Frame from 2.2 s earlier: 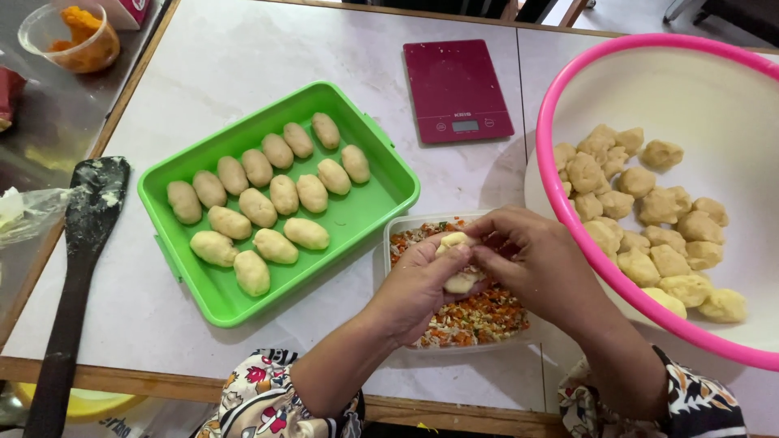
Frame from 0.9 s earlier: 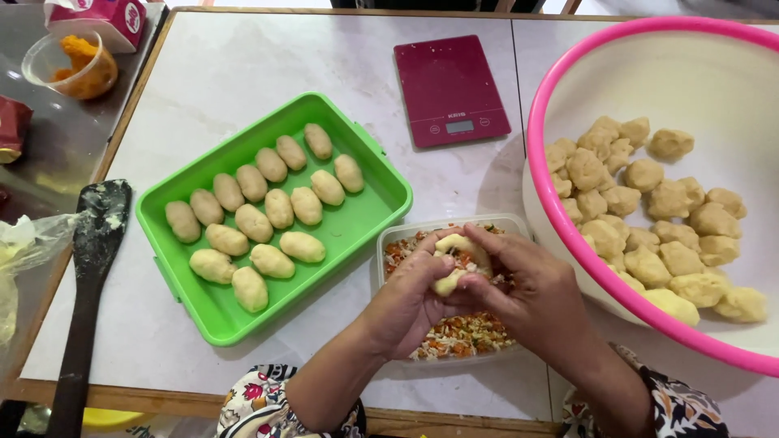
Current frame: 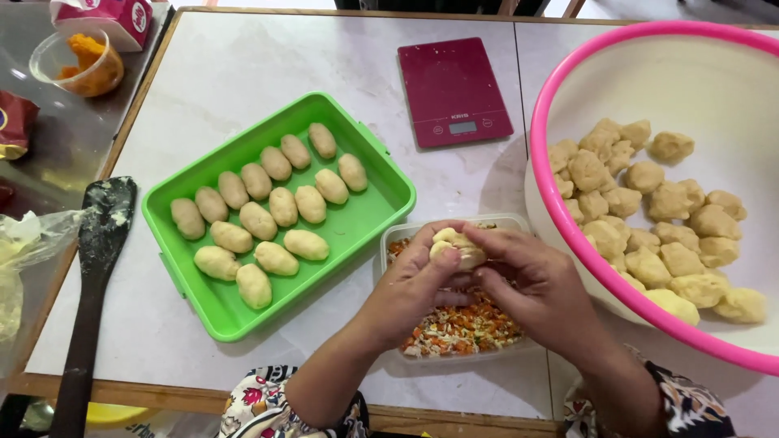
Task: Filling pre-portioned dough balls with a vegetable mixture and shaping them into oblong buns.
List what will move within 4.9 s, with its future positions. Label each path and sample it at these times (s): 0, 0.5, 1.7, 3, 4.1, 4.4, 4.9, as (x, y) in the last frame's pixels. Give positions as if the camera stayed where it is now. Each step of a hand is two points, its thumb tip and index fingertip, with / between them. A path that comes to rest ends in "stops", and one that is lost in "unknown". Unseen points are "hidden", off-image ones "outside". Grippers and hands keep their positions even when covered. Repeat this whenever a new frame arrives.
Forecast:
pale yellow dough bun: (458, 249) (455, 264) (446, 248) (453, 276) (488, 256) (517, 283) (488, 266)
left hand: (454, 252)/(468, 232) (451, 262)/(444, 205) (444, 245)/(473, 230) (461, 281)/(477, 254) (343, 208)/(387, 199) (361, 209)/(392, 202) (375, 219)/(382, 200)
right hand: (473, 272)/(463, 238) (472, 266)/(455, 232) (464, 268)/(457, 253) (470, 293)/(464, 272) (517, 249)/(469, 219) (513, 282)/(503, 260) (542, 245)/(481, 237)

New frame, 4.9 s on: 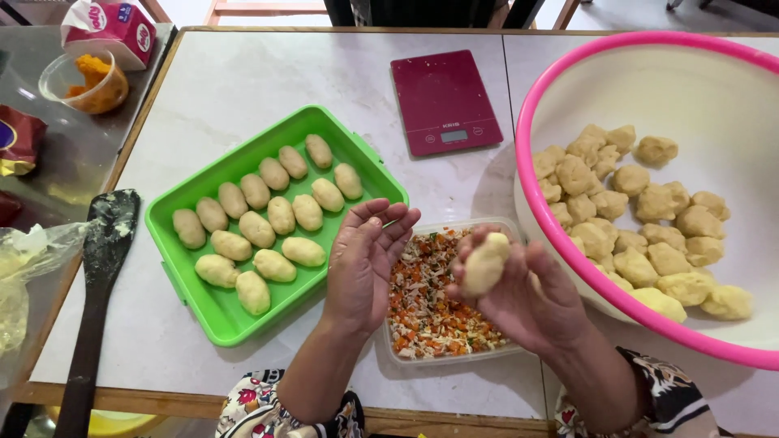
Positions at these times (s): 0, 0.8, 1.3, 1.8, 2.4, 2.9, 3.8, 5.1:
pale yellow dough bun: (484, 264) (481, 258) (525, 293) (498, 274) (503, 265) (488, 275) (509, 283) (341, 231)
left hand: (376, 222)/(382, 204) (370, 216)/(374, 204) (371, 217)/(375, 204) (370, 221)/(374, 203) (370, 221)/(374, 203) (369, 219)/(373, 206) (371, 219)/(375, 206) (323, 240)/(346, 233)
right hand: (535, 243)/(477, 237) (517, 244)/(470, 218) (543, 257)/(514, 291) (499, 241)/(462, 228) (517, 246)/(474, 220) (524, 249)/(479, 250) (531, 250)/(482, 239) (702, 303)/(687, 248)

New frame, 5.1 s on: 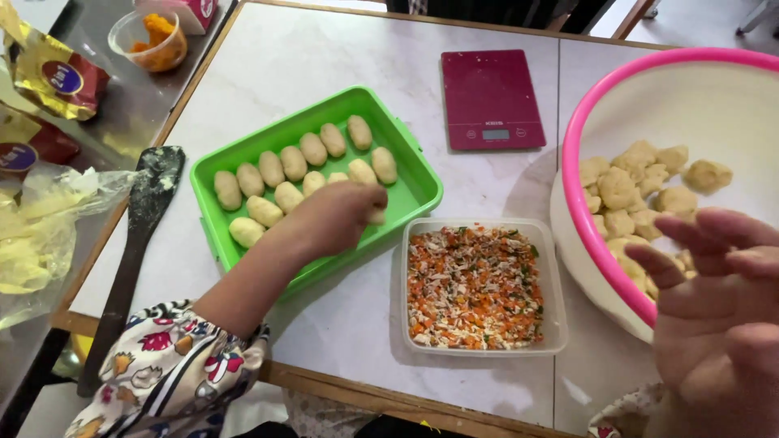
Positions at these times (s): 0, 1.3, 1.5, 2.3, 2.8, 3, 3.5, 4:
pale yellow dough bun: hidden outside (609, 286) (527, 302) (476, 312) (489, 315) (477, 262) (418, 244)
left hand: (357, 215)/(379, 211) (445, 269)/(469, 248) (495, 254)/(536, 249) (453, 250)/(502, 222) (383, 261)/(481, 210) (421, 324)/(492, 215) (465, 251)/(475, 235) (422, 249)/(415, 220)
right hand: (746, 321)/(737, 264) (775, 251)/(758, 237) (595, 305)/(607, 243) (489, 434)/(472, 276) (582, 421)/(490, 325) (495, 326)/(499, 265) (513, 264)/(509, 222) (478, 329)/(454, 296)

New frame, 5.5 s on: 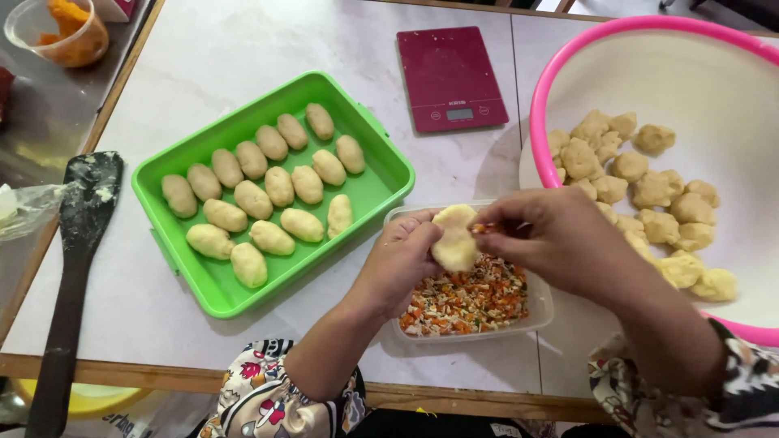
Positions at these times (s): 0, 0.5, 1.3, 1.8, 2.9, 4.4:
pale yellow dough bun: (454, 237) (457, 240) (461, 244) (458, 241) (446, 221) (452, 224)
left hand: (444, 233)/(469, 224) (458, 233)/(472, 219) (459, 244)/(474, 219) (458, 237)/(463, 217) (433, 224)/(443, 196) (459, 247)/(457, 200)
right hand: (480, 247)/(469, 232) (474, 241)/(445, 226) (468, 246)/(467, 207) (472, 234)/(462, 208) (468, 288)/(467, 284) (480, 217)/(463, 199)

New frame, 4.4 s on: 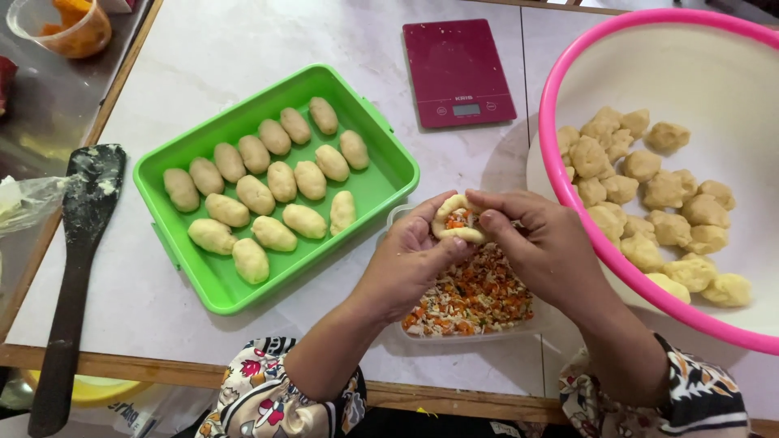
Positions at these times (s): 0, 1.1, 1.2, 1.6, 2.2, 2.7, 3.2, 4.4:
pale yellow dough bun: (459, 220) (459, 229) (463, 233) (467, 232) (481, 220) (474, 221) hidden (444, 228)
left hand: (466, 244)/(465, 195) (476, 245)/(477, 206) (473, 240)/(482, 210) (454, 248)/(443, 177) (421, 215)/(452, 173) (466, 232)/(463, 179) (453, 229)/(475, 189) (467, 195)/(469, 227)
right hand: (488, 213)/(471, 195) (483, 235)/(483, 219) (479, 242)/(481, 228) (487, 235)/(468, 209) (471, 232)/(463, 184) (546, 194)/(507, 220) (523, 264)/(508, 195) (704, 305)/(562, 241)

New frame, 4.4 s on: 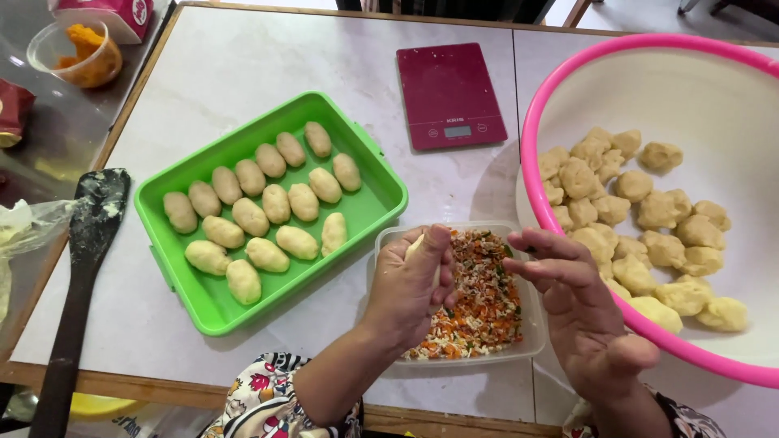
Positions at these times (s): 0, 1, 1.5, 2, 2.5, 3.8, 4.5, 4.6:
pale yellow dough bun: (421, 258) (471, 298) (461, 300) (427, 274) (423, 286) (422, 286) (466, 293) (470, 295)
left hand: (442, 226)/(446, 256) (446, 251)/(492, 258) (483, 290)/(487, 259) (454, 257)/(461, 245) (428, 245)/(449, 252) (426, 236)/(446, 252) (444, 276)/(454, 216) (437, 266)/(445, 216)
right hand: (657, 349)/(530, 275) (448, 350)/(472, 243) (460, 334)/(458, 267) (496, 349)/(486, 256) (544, 337)/(502, 258) (511, 326)/(492, 272) (464, 320)/(480, 279) (477, 315)/(483, 277)

